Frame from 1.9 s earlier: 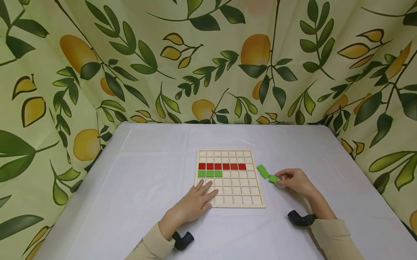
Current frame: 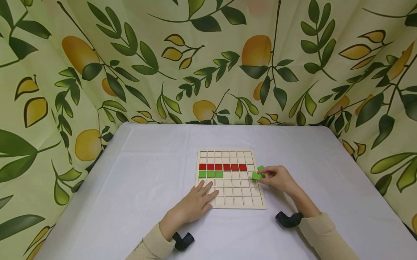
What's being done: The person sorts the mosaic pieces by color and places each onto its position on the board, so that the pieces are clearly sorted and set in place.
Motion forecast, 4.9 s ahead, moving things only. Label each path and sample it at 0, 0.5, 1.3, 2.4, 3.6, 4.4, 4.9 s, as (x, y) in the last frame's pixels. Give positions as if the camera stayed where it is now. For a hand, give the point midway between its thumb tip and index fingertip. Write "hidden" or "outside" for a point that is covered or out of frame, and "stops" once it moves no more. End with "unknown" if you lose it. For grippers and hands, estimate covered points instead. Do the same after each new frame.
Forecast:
green square tile: (257, 176) (251, 176) (244, 175) (235, 175) (228, 175) stops
right hand: (262, 179) (257, 178) (249, 178) (239, 177) (232, 177) stops

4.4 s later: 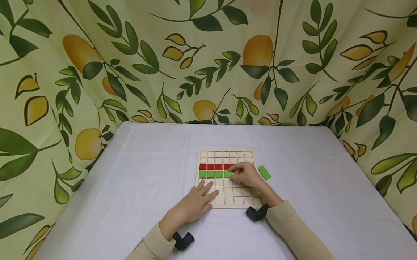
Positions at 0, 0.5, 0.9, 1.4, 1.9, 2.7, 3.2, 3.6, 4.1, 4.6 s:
right hand: (231, 176) (231, 176) (231, 176) (230, 176) (232, 177) (240, 178) (248, 179) (254, 180) (261, 180) (267, 180)

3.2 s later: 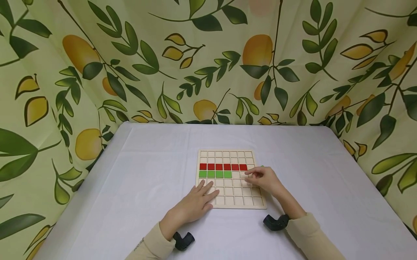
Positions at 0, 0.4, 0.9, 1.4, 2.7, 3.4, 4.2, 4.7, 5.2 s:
right hand: (248, 179) (254, 180) (261, 180) (267, 180) (272, 179) (272, 179) (273, 179) (272, 177) (268, 177)

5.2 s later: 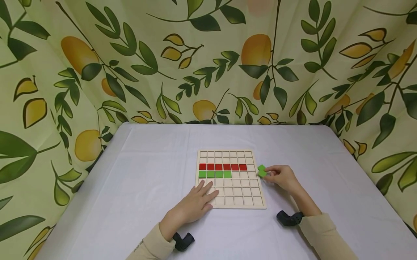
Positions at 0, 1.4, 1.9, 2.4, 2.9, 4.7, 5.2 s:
green square tile: (262, 174) (251, 172) (247, 171) (244, 171) (242, 171) (236, 175) (236, 174)
right hand: (268, 177) (256, 174) (252, 174) (249, 174) (247, 174) (241, 177) (240, 177)

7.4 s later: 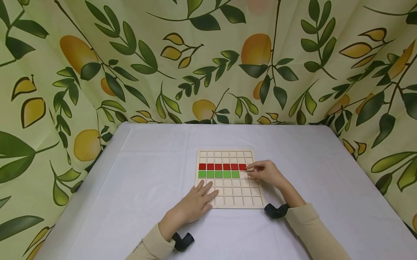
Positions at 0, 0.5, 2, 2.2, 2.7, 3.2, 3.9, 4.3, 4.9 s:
right hand: (250, 173) (256, 171) (266, 170) stops

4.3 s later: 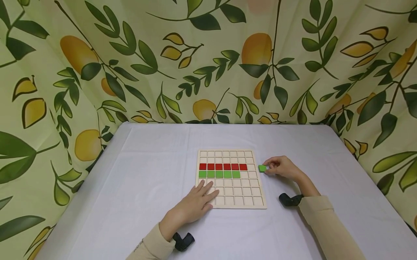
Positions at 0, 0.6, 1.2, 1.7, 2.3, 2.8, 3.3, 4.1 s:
green square tile: (263, 168) (261, 169) (257, 171) (255, 172) (252, 173) (249, 174) (247, 174) (245, 174)
right hand: (268, 171) (266, 172) (263, 175) (260, 175) (257, 176) (254, 176) (252, 176) (249, 176)

